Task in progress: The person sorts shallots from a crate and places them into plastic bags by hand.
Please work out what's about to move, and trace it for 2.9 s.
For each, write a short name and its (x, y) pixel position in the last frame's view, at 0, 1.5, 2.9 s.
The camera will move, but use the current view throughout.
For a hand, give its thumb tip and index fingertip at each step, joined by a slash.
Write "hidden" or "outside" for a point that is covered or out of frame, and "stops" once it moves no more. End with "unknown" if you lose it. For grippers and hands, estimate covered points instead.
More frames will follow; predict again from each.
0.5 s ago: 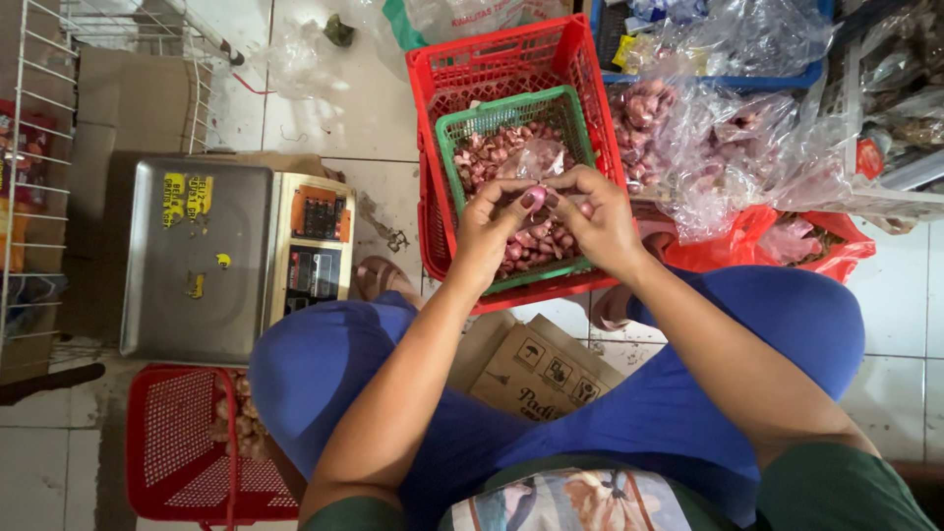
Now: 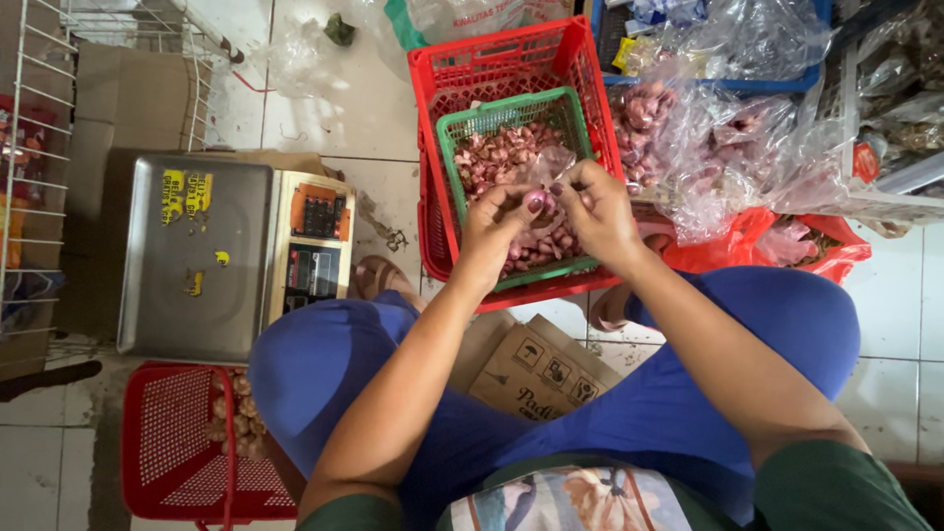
small clear plastic bag: (543, 173) (537, 185) (520, 168)
right hand: (562, 187)/(564, 191) (548, 208)/(545, 197) (548, 198)/(543, 187)

